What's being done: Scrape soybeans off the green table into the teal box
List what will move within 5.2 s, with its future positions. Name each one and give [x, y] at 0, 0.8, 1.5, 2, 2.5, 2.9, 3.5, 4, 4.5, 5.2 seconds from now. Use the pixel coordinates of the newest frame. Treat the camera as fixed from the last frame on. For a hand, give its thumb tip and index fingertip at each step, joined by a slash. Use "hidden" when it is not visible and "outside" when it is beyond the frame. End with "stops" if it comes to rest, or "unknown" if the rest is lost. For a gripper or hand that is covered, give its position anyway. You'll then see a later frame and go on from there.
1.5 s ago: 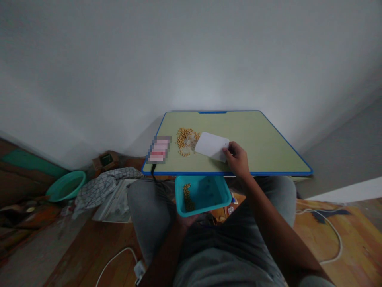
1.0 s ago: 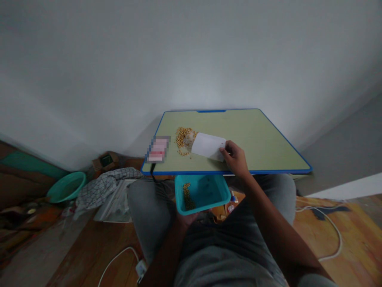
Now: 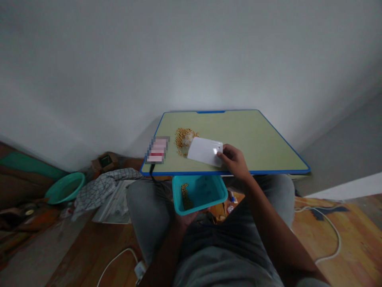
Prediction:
white plastic scraper: [205, 151] [187, 148] [197, 143] [181, 143] [188, 144] [190, 142] [216, 136] [207, 140] [202, 148] [198, 155]
right hand: [216, 153]/[218, 155] [197, 151]/[199, 152] [205, 148]/[208, 150] [189, 148]/[193, 149] [193, 149]/[197, 151] [196, 148]/[201, 151] [219, 142]/[223, 144] [215, 145]/[220, 147] [212, 152]/[217, 153] [208, 157]/[214, 157]

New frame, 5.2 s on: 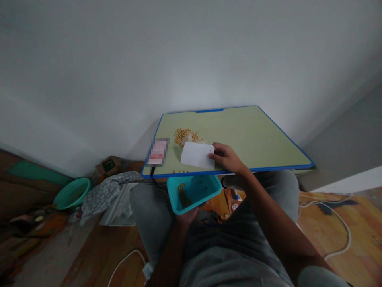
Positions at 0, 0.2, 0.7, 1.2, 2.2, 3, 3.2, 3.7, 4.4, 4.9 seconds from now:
white plastic scraper: [198, 155] [198, 155] [198, 156] [198, 160] [195, 153] [193, 153] [191, 153] [186, 156] [187, 158] [188, 160]
right hand: [208, 157]/[214, 156] [208, 157]/[214, 156] [208, 157]/[215, 156] [208, 159]/[215, 158] [208, 157]/[209, 154] [207, 159]/[205, 152] [206, 159]/[204, 153] [203, 159]/[198, 153] [204, 160]/[200, 156] [205, 160]/[201, 157]

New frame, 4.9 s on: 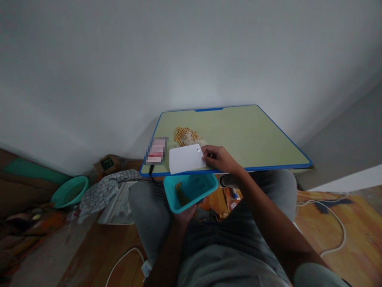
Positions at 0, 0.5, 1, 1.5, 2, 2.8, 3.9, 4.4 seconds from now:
white plastic scraper: [187, 159] [191, 141] [186, 137] [182, 139] [180, 142] [179, 147] [181, 159] [182, 158]
right hand: [204, 159]/[200, 156] [205, 150]/[204, 144] [197, 145]/[195, 139] [194, 145]/[191, 141] [194, 149]/[191, 144] [195, 153]/[191, 149] [198, 162]/[193, 158] [199, 161]/[194, 157]

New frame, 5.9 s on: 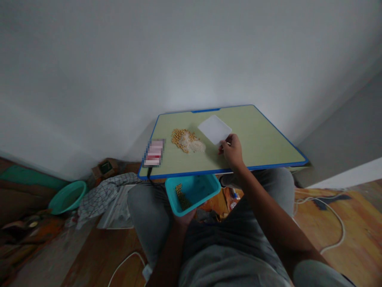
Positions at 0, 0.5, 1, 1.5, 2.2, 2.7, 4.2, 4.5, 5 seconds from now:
white plastic scraper: [215, 130] [214, 134] [211, 136] [210, 136] [209, 137] [208, 136] [205, 136] stops
right hand: [221, 141]/[225, 138] [219, 142]/[224, 140] [218, 145]/[220, 141] stops

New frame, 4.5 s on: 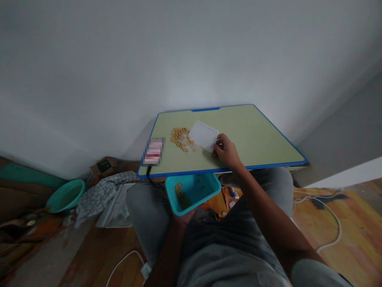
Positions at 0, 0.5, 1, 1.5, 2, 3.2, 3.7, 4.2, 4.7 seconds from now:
white plastic scraper: [204, 136] [204, 135] [199, 141] [193, 157] [192, 158] [210, 134] [290, 150] [267, 156] [223, 140]
teal plastic box: [193, 193] [193, 193] [195, 194] [196, 194] hidden [201, 194] [234, 186] [239, 184] [185, 190]
right hand: [214, 146]/[216, 142] [215, 145]/[217, 141] [214, 149]/[214, 145] [210, 160]/[209, 156] [208, 161]/[210, 156] [225, 144]/[229, 142] [299, 163]/[304, 161] [284, 165]/[284, 161] [239, 147]/[240, 144]

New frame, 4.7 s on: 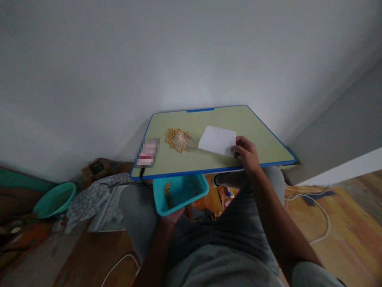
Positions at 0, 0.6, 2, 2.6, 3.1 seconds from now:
white plastic scraper: [217, 141] [200, 134] [197, 137] stops
left hand: [161, 189]/[176, 182] [166, 191]/[179, 185] [172, 190]/[182, 185] [174, 190]/[182, 188] unknown
right hand: [232, 148]/[234, 145] [212, 144]/[215, 141] [209, 145]/[209, 140] stops

